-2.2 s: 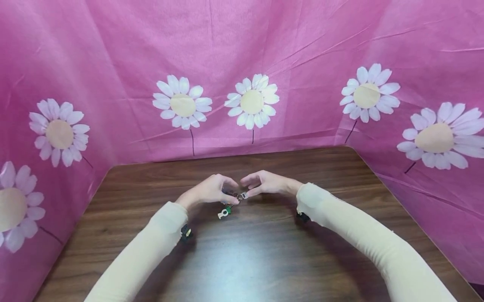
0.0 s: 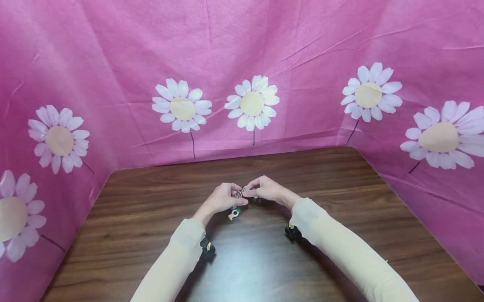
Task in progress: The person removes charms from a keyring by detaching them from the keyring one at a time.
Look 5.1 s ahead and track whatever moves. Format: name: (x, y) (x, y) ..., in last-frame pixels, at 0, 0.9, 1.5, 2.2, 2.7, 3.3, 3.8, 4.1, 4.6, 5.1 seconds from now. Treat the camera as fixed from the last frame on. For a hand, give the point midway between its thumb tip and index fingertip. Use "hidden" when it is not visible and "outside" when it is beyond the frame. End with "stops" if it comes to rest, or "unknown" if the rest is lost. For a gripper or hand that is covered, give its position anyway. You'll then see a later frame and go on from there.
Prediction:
keyring with key, green and blue charms: (240, 200) (249, 205) (252, 206) (249, 205) (249, 204) (249, 204) (249, 207) (249, 206) (249, 208) (248, 204)
orange and blue figure charm: hidden (249, 212) (253, 214) (249, 213) (245, 217) (247, 215) (244, 217) (244, 216) (240, 222) (247, 218)
left hand: (250, 199) (253, 199) (256, 202) (248, 201) (244, 203) (251, 206) stops
right hand: (248, 197) (261, 207) (264, 206) (258, 203) (257, 203) (255, 205) (253, 212) (252, 210) (254, 209) (254, 203)

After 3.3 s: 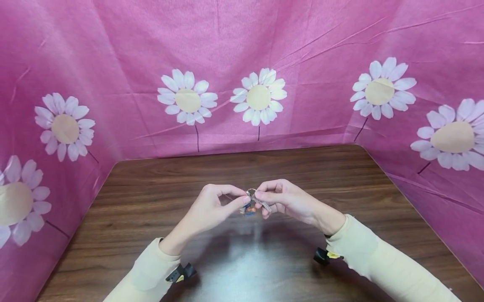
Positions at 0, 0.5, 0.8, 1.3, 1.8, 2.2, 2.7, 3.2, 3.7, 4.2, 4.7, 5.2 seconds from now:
keyring with key, green and blue charms: (253, 200) (253, 203) (253, 202) (253, 204) (253, 199) (252, 201) (253, 209) (255, 200) (251, 207) (252, 212) stops
orange and blue figure charm: (251, 211) (248, 213) (248, 212) (244, 217) (251, 214) (247, 210) (245, 223) (249, 210) (247, 217) (246, 221) stops
left hand: (255, 202) (253, 201) (254, 201) (252, 204) (253, 201) (252, 200) (253, 210) (255, 202) (251, 204) (250, 211) (253, 211) (251, 215)
right hand: (260, 200) (257, 208) (256, 206) (258, 205) (259, 199) (257, 205) (259, 208) (259, 202) (260, 207) (257, 211) (256, 210) (256, 214)

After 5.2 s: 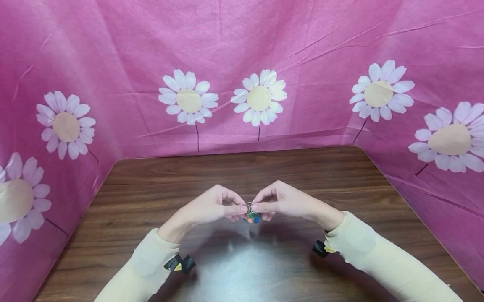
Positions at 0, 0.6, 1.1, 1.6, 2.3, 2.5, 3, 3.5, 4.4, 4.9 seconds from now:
keyring with key, green and blue charms: (253, 212) (253, 222) (255, 221) (254, 217) (253, 218) (253, 216) (255, 224) (251, 212) (254, 211) (257, 213)
left hand: (252, 214) (254, 216) (256, 218) (255, 215) (254, 214) (254, 214) (256, 224) (252, 215) (255, 213) (257, 213)

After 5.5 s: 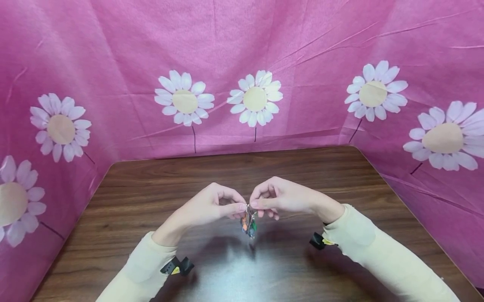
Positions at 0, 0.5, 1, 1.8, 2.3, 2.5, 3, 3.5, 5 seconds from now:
keyring with key, green and blue charms: (251, 220) (250, 205) (251, 198) (255, 203) (259, 203) (260, 205) (259, 205) (260, 204) (256, 202)
orange and blue figure charm: (244, 225) (247, 221) (244, 218) (243, 217) (213, 217) (199, 220) (179, 213) (176, 211) (173, 207)
left hand: (250, 212) (249, 209) (246, 206) (240, 203) (216, 203) (205, 202) (184, 196) (173, 200) (170, 198)
right hand: (256, 211) (257, 199) (257, 189) (259, 190) (263, 192) (263, 193) (263, 193) (265, 192) (261, 190)

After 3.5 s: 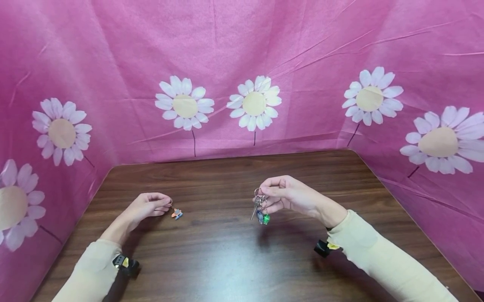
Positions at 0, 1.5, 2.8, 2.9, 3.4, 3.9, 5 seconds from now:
keyring with key, green and blue charms: (260, 207) (255, 205) (240, 200) (240, 200) (239, 204) (240, 212) (242, 209)
left hand: (173, 203) (170, 201) (246, 207) (246, 205) (243, 201) (245, 207) (244, 206)
right hand: (264, 195) (261, 192) (247, 193) (247, 193) (248, 201) (252, 214) (250, 205)

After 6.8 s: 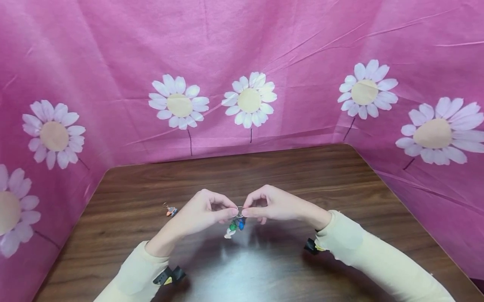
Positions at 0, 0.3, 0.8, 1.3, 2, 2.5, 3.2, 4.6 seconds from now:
keyring with key, green and blue charms: (237, 220) (238, 222) (236, 218) (240, 221) (239, 215) (235, 215) (236, 208) (238, 217)
left hand: (242, 216) (243, 219) (241, 215) (242, 219) (240, 210) (242, 208) (238, 204) (243, 214)
right hand: (248, 219) (250, 223) (247, 216) (252, 218) (250, 218) (248, 217) (244, 206) (247, 212)

